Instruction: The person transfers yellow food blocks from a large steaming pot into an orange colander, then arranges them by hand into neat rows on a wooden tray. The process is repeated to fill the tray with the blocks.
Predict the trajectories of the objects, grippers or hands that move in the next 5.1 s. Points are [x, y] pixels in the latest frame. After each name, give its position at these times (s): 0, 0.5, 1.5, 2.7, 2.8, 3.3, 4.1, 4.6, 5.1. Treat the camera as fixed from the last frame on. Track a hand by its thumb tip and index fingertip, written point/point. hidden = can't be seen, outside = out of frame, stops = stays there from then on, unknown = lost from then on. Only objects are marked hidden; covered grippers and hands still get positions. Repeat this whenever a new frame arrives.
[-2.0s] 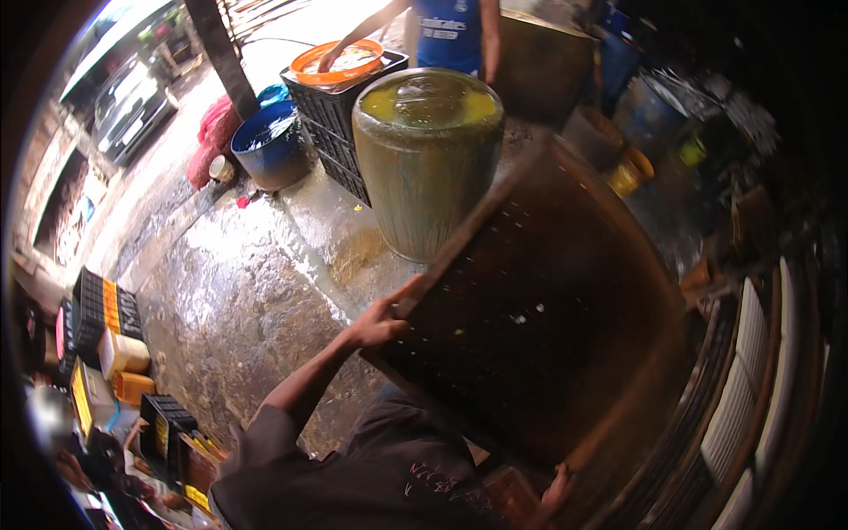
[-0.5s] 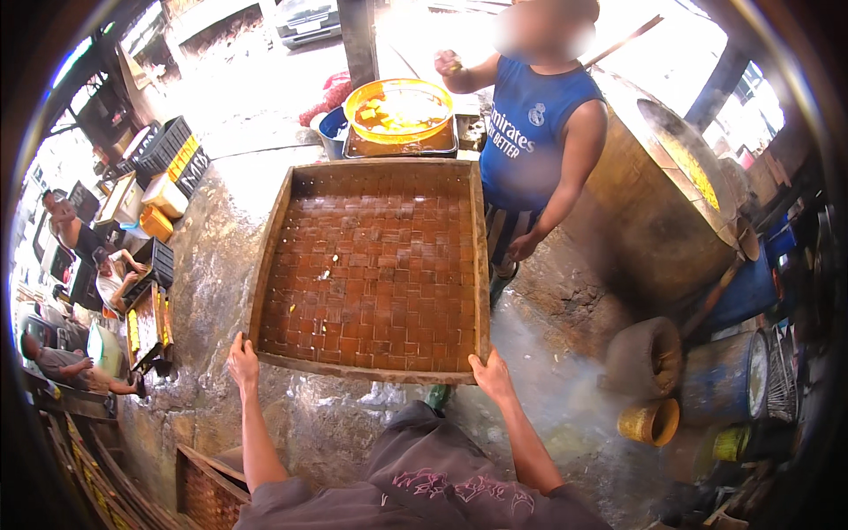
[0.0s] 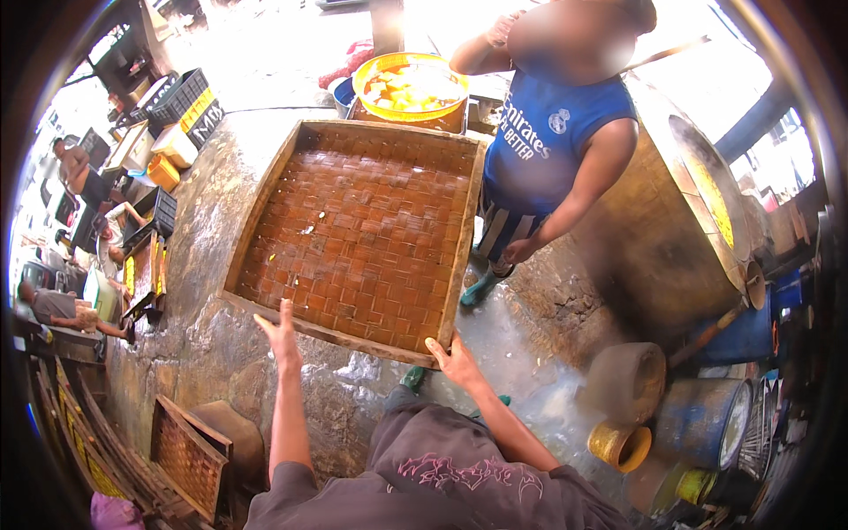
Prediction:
wooden tray with woven base: [358, 238] [366, 202] stops
yellow tofu block: hidden hidden hidden hidden hidden [427, 93] [453, 134] [457, 128] [461, 122]
yellow tofu block: hidden hidden hidden hidden hidden [435, 74] [473, 103] [443, 122] [441, 122]
left hand: [280, 308]/[253, 317] [486, 310]/[486, 293] [619, 242]/[610, 247] [451, 85]/[438, 83] [445, 92]/[430, 89] [431, 92]/[422, 99] [459, 140]/[447, 156] [452, 134]/[431, 140] [477, 126]/[465, 129]
right hand: [430, 343]/[446, 328] [607, 348]/[601, 348] [629, 165]/[622, 165] [448, 86]/[444, 86] [447, 87]/[438, 87] [436, 85]/[430, 91] [443, 123]/[441, 140] [424, 137]/[415, 148] [338, 151]/[330, 158]

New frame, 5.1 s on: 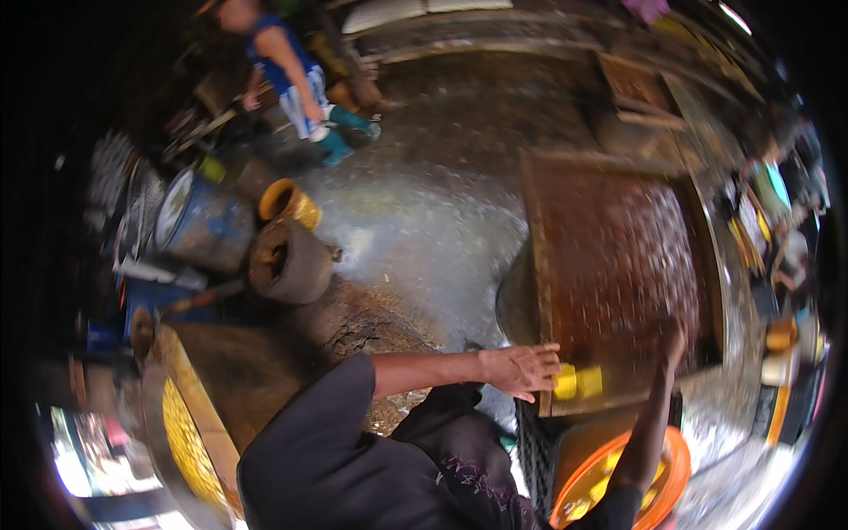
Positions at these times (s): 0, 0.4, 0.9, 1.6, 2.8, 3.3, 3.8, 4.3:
yellow tofu block: [564, 383] [559, 382] [556, 367] stops
yellow tofu block: hidden hidden hidden [619, 456] [608, 358] stops
yellow tofu block: hidden hidden hidden [617, 490] [629, 352] stops
yellow tofu block: hidden hidden hidden hidden hidden [623, 450] [640, 310] [653, 349]
yellow tofu block: hidden hidden hidden hidden hidden [606, 485] [658, 341] [667, 339]
left hand: [536, 401]/[553, 383] [531, 394]/[545, 381] [590, 497]/[606, 487] [627, 461]/[638, 457] [619, 438]/[640, 427] [639, 453]/[634, 454] [660, 309]/[657, 305] [657, 352]/[669, 329]
right hand: [668, 311]/[669, 306] [649, 480]/[654, 470] outside/[587, 529] [623, 482]/[627, 473] [623, 467]/[632, 465] [615, 483]/[617, 474] [650, 344]/[658, 331] [662, 338]/[673, 325]

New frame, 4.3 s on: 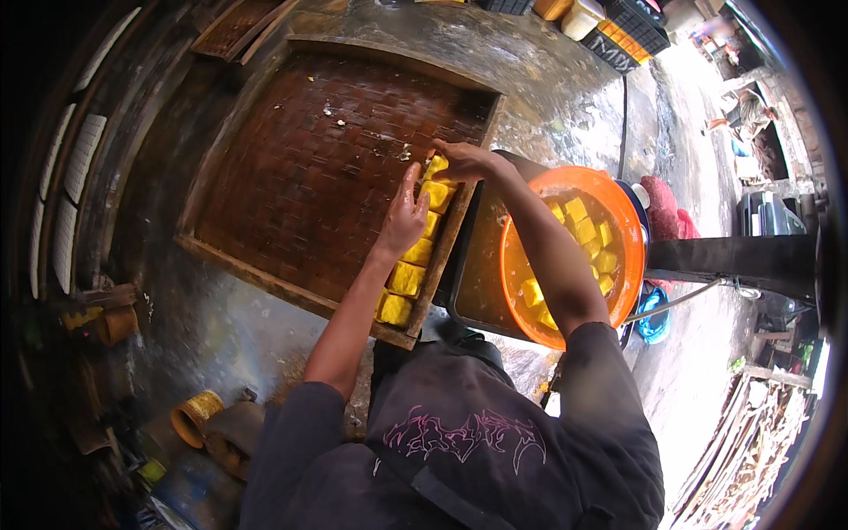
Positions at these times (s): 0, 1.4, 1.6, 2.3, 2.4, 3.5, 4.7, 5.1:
yellow tofu block: hidden [404, 158] [457, 144] stops
yellow tofu block: hidden [448, 136] [462, 108] [462, 120] stops
yellow tofu block: hidden hidden hidden hidden hidden hidden [561, 229] [308, 307]
yellow tofu block: hidden hidden hidden hidden hidden hidden [575, 197] [361, 286]
left hand: [437, 197]/[424, 168] [409, 141]/[405, 135] [443, 135]/[434, 122] [435, 177]/[429, 148] [437, 201]/[430, 170] [446, 200]/[437, 170] [535, 210]/[541, 207] [295, 293]/[298, 279]
right hand: [431, 178]/[429, 154] [444, 149]/[445, 135] [447, 107]/[442, 97] [537, 207]/[545, 192] [535, 213]/[542, 198] [571, 165]/[571, 152] [567, 200]/[562, 186] [347, 287]/[341, 255]

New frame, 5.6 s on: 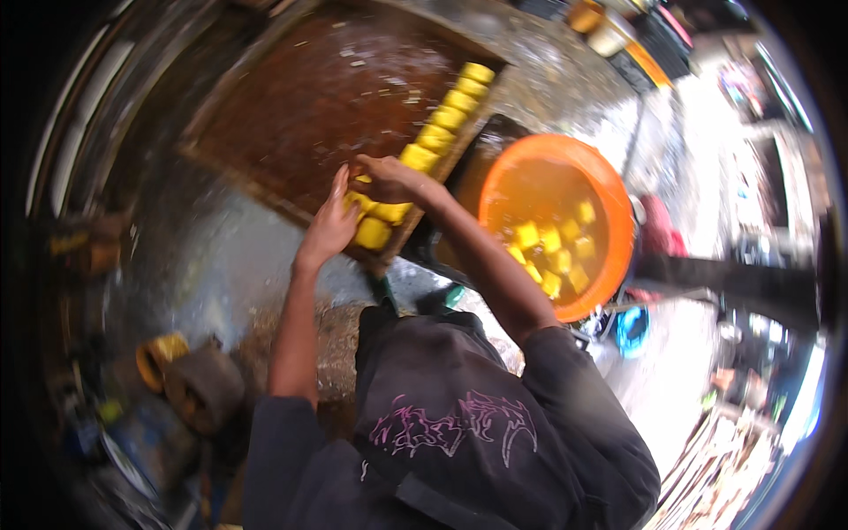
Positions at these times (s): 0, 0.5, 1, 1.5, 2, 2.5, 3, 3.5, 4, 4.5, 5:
yellow tofu block: [320, 223] [350, 220] stops
yellow tofu block: hidden [527, 242] [450, 181] [385, 172] stops
yellow tofu block: hidden [542, 240] [500, 186] [388, 121] [396, 143] stops
yellow tofu block: hidden hidden hidden hidden hidden [565, 212] [371, 114] [419, 128] stops
yellow tofu block: hidden hidden hidden hidden hidden [582, 206] [410, 120] [435, 108] stops
yellow tofu block: hidden hidden hidden hidden hidden hidden hidden hidden [576, 245] [536, 146] [439, 80]
yellow tofu block: hidden hidden hidden hidden hidden hidden hidden hidden [568, 260] [552, 177] [448, 52]
left hand: [354, 210]/[341, 177] [540, 232]/[529, 215] [427, 166]/[440, 157] [361, 167]/[363, 143] [447, 176]/[438, 155] [564, 199]/[563, 198] [371, 102]/[368, 92] [412, 120]/[414, 92] [568, 253]/[568, 230] [511, 138]/[519, 134] [425, 88]/[423, 71]
right hand: [358, 185]/[361, 168] [539, 234]/[544, 224] [501, 186]/[487, 176] [372, 126]/[371, 119] [557, 175]/[559, 167] [584, 197]/[576, 189] [397, 97]/[391, 92] [433, 94]/[430, 80] [569, 248]/[575, 246] [552, 167]/[537, 156] [432, 50]/[433, 45]

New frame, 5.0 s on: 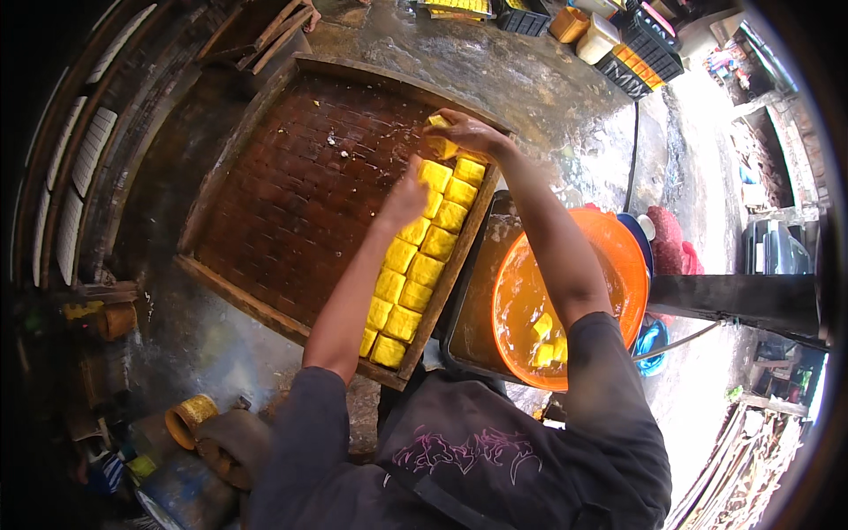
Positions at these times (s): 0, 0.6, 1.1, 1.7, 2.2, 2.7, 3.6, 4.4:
yellow tofu block: [435, 176] hidden hidden hidden [452, 181] [452, 181] hidden hidden
yellow tofu block: [441, 135] [456, 157] [456, 157] [456, 157] [456, 157] [456, 157] hidden hidden
yellow tofu block: hidden hidden [539, 222] [464, 137] [457, 133] stops
yellow tofu block: hidden hidden hidden [536, 347] [543, 355] [556, 349] [341, 330] hidden
yellow tofu block: hidden hidden hidden hidden [570, 325] [579, 286] [347, 281] [343, 282]
yellow tofu block: hidden hidden hidden [564, 352] [564, 352] [564, 352] [564, 352] [381, 270]
left hand: [421, 180]/[416, 155] [452, 198]/[447, 171] [458, 155]/[457, 148] [458, 157]/[453, 123] [553, 341]/[550, 311] [551, 339]/[551, 331] [340, 310]/[318, 277] [324, 289]/[313, 256]
right hand: [424, 132]/[423, 121] [546, 300]/[550, 281] [531, 226]/[526, 212] [490, 131]/[473, 110] [577, 322]/[588, 317] [581, 286]/[573, 278] [344, 291]/[347, 263] [379, 282]/[373, 246]

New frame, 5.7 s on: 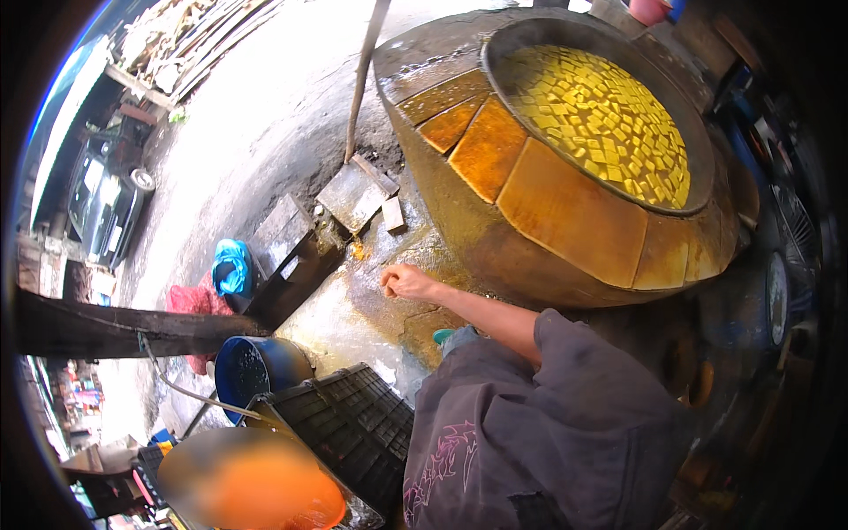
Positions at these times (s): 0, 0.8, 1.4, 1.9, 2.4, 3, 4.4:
orange plastic colander: [272, 488] [514, 75] [619, 138] [606, 147] [614, 127] [614, 142] [285, 445]
left hand: [275, 504]/[274, 500] [409, 102]/[391, 106] [568, 89]/[566, 98] [576, 114]/[565, 107] [588, 116]/[588, 111] [583, 114]/[579, 107] [299, 522]/[296, 525]
right hand: [388, 283]/[383, 287] [702, 122]/[689, 107] [683, 131]/[677, 143] [655, 147]/[654, 144] [657, 147]/[660, 144] [658, 145]/[660, 146] [246, 389]/[247, 384]

